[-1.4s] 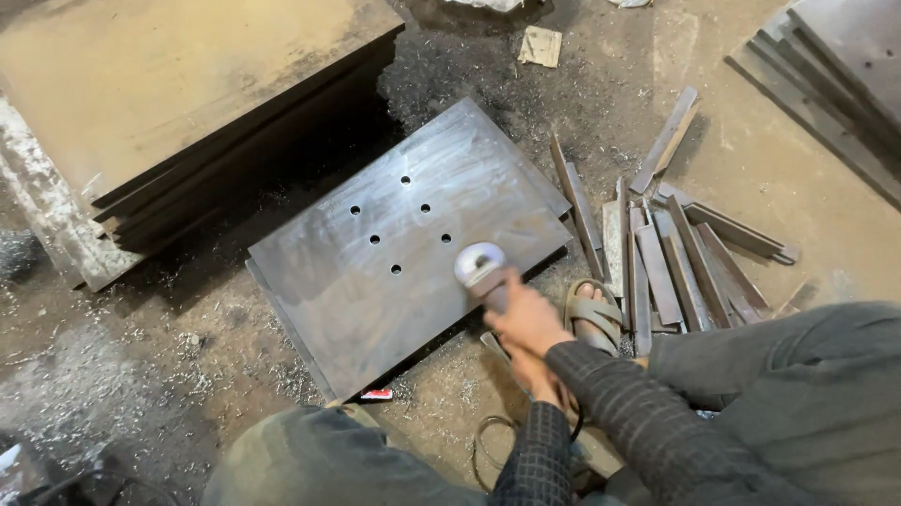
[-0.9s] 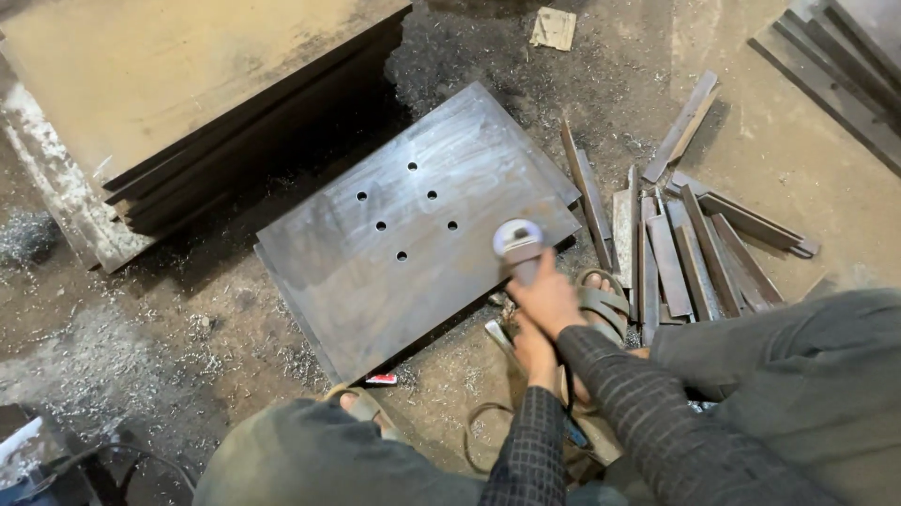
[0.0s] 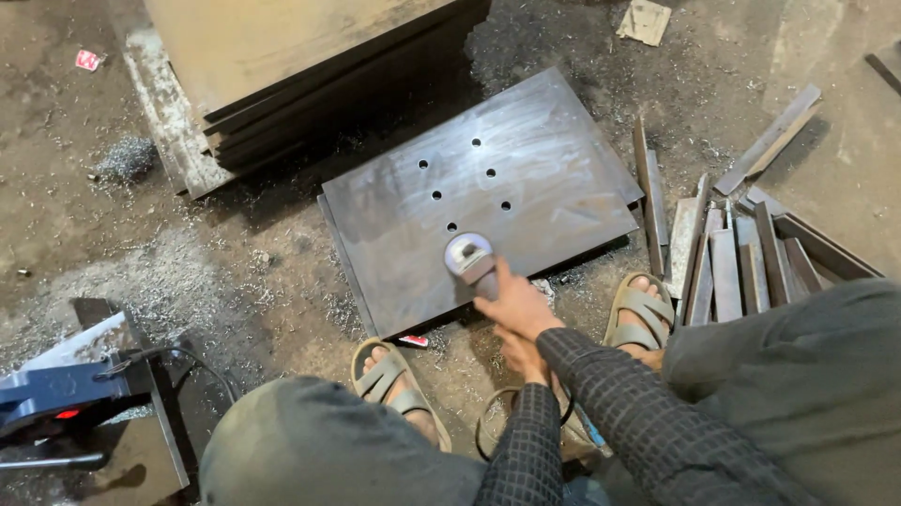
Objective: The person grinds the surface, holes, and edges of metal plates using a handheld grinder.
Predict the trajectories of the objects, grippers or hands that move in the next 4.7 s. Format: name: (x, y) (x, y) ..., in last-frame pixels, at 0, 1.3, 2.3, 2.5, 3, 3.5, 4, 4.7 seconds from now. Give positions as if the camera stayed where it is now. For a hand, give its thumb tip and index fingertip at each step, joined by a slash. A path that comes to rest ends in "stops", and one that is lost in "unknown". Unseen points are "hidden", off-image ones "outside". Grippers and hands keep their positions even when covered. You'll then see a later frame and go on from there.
corded angle grinder with purple disc: (481, 277) (434, 304) (413, 309) (411, 304) (351, 278) (328, 219) (320, 199) (322, 224)
left hand: (495, 325)/(525, 320) (488, 337)/(474, 338) (468, 341)/(471, 341) (470, 337)/(477, 336) (476, 301)/(484, 301) (452, 265)/(458, 266) (456, 273)/(462, 273) (464, 277)/(469, 281)
right hand: (477, 301)/(501, 256) (417, 321)/(436, 288) (400, 331)/(410, 295) (393, 353)/(400, 295) (379, 298)/(347, 251) (352, 236)/(315, 198) (338, 221)/(312, 178) (342, 245)/(311, 204)

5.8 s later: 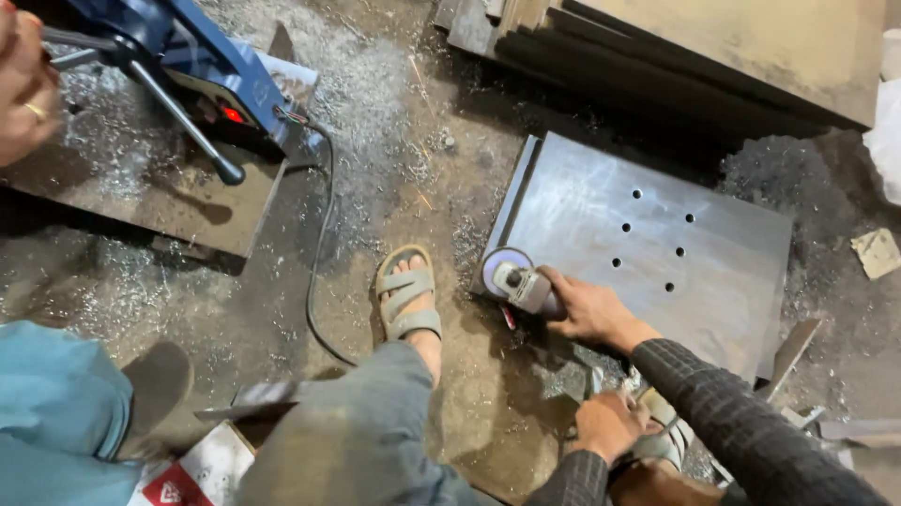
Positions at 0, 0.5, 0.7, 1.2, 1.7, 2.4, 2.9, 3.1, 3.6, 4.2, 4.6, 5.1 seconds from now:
corded angle grinder with purple disc: (535, 292) (544, 299) (559, 306) (559, 280) (633, 195) (731, 242) (761, 258) (685, 218) (649, 216) (661, 289) (634, 252) (627, 262)
left hand: (642, 408)/(628, 407) (632, 407)/(618, 408) (630, 407)/(617, 407) (635, 417)/(619, 418) (622, 366)/(626, 381) (626, 358)/(636, 377) (641, 375)/(646, 394) (641, 377)/(647, 396) (636, 378)/(638, 397) (638, 407)/(624, 402) (639, 398)/(621, 387) (655, 376)/(648, 378)
right hand: (552, 323)/(545, 263) (555, 332)/(554, 272) (571, 342)/(567, 281) (562, 315)/(575, 261) (614, 200)/(652, 183) (711, 231)/(754, 236) (737, 253)/(792, 251) (666, 227)/(714, 205) (632, 229)/(669, 205) (649, 317)/(684, 280) (627, 280)/(658, 239) (649, 290)/(641, 236)

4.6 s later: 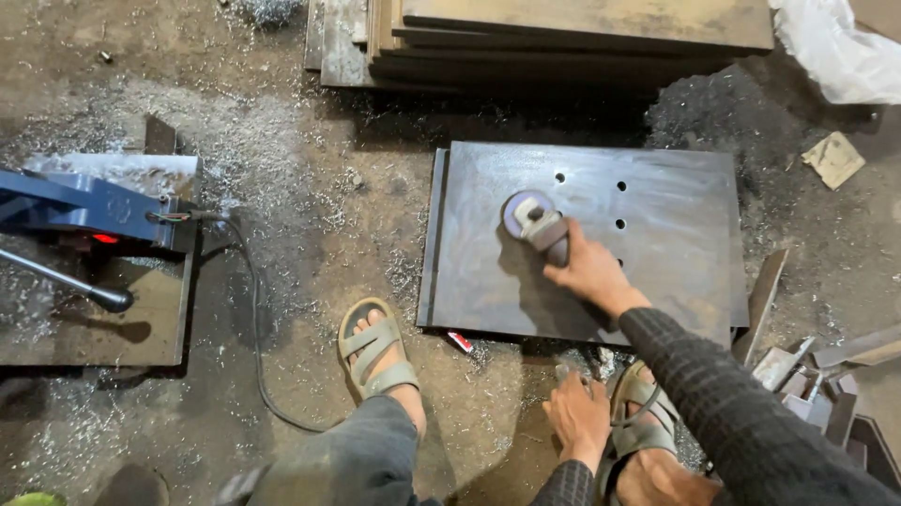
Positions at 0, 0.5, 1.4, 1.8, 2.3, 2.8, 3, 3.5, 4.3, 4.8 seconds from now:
corded angle grinder with purple disc: (549, 236) (546, 249) (534, 217) (527, 191) (508, 184) (500, 236) (492, 253) (591, 153) (712, 195) (736, 277)
left hand: (595, 382)/(577, 374) (603, 358)/(599, 360) (614, 362)/(607, 363) (598, 349)/(597, 357) (598, 354)/(596, 360) (596, 353)/(592, 357) (601, 357)/(597, 361) (590, 366)/(589, 367) (607, 387)/(604, 389) (607, 381)/(606, 388)
right hand: (548, 269)/(570, 215) (574, 271)/(552, 217) (552, 241)/(533, 195) (540, 220)/(533, 167) (519, 212)/(514, 165) (526, 256)/(495, 208) (522, 270)/(483, 223) (584, 176)/(609, 141) (695, 196)/(737, 191) (723, 280)/(761, 273)

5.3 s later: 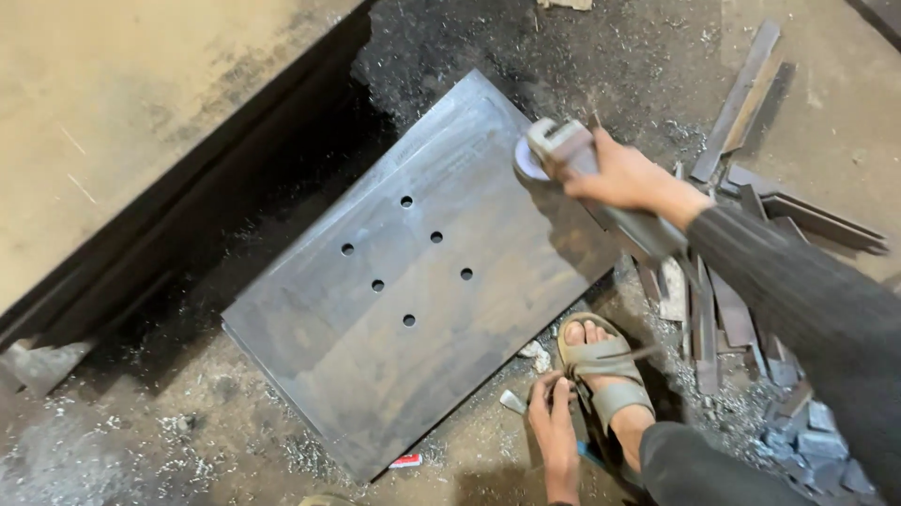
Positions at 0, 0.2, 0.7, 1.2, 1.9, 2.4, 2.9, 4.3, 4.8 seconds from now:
corded angle grinder with purple disc: (580, 166) (629, 222) (554, 157) (662, 283) (650, 273) hidden hidden (559, 183) (666, 304)
left hand: (560, 381)/(564, 374) (563, 382)/(566, 373) (560, 381)/(562, 371) (570, 385)/(573, 373) (562, 378)/(564, 371) (528, 399)/(526, 393) (488, 455)/(488, 441) (572, 426)/(564, 405) (569, 433)/(568, 417)
right hand: (571, 188)/(600, 140) (623, 250)/(653, 197) (549, 182)/(572, 134) (660, 314)/(676, 245) (649, 304)/(667, 249) unknown

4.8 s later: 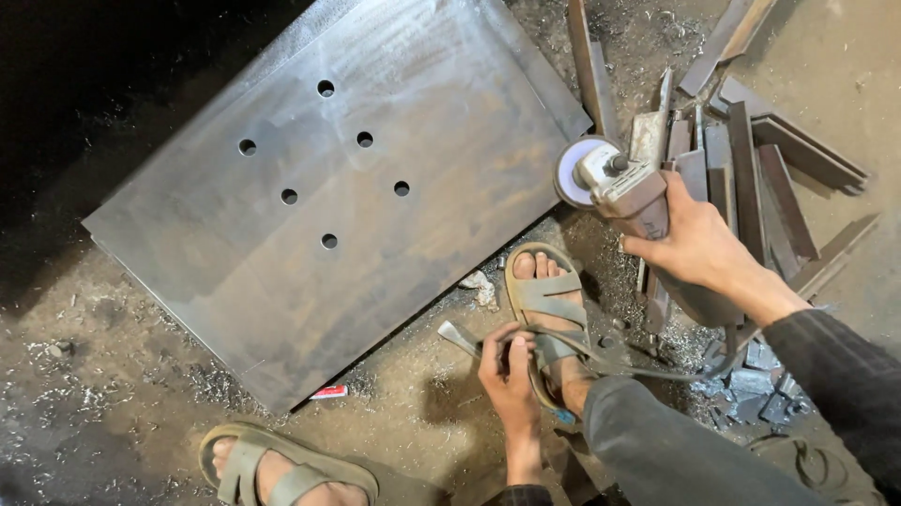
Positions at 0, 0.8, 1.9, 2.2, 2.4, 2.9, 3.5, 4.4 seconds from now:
corded angle grinder with purple disc: (642, 208) (667, 221) (534, 268) (587, 235) (539, 257) (385, 346) (563, 129) (499, 52)
left hand: (518, 339)/(519, 323) (528, 340)/(527, 325) (543, 344)/(541, 346) (545, 347)/(541, 356) (540, 349)/(539, 351) (533, 344)/(528, 339) (538, 346)/(538, 349) (542, 343)/(543, 336)
right hand: (626, 241)/(664, 171) (652, 258)/(693, 191) (543, 304)/(549, 224) (583, 278)/(604, 194) (550, 297)/(551, 218) (423, 366)/(379, 301) (548, 173)/(581, 100) (504, 110)/(526, 16)

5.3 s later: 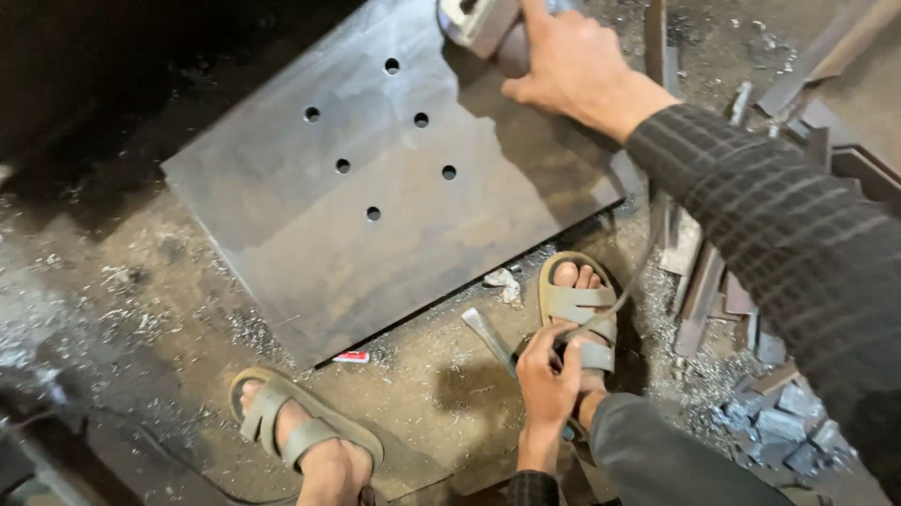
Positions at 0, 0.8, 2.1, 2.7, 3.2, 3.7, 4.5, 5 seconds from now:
corded angle grinder with purple disc: (504, 31) (454, 122) (364, 133) (488, 34) (403, 246) (502, 118) (458, 90) (265, 162)
left hand: (575, 343)/(572, 326) (577, 342)/(575, 322) (530, 329)/(522, 301) (570, 309)/(519, 262) (558, 271)/(527, 249) (580, 223)/(567, 212) (525, 196)/(517, 192) (376, 217)/(385, 218)
right hand: (511, 94)/outside (476, 164)/(468, 84) (401, 172)/(367, 94) (484, 96)/outside (428, 276)/(411, 207) (480, 129)/(524, 95) (445, 86)/(487, 56) (249, 164)/(285, 119)

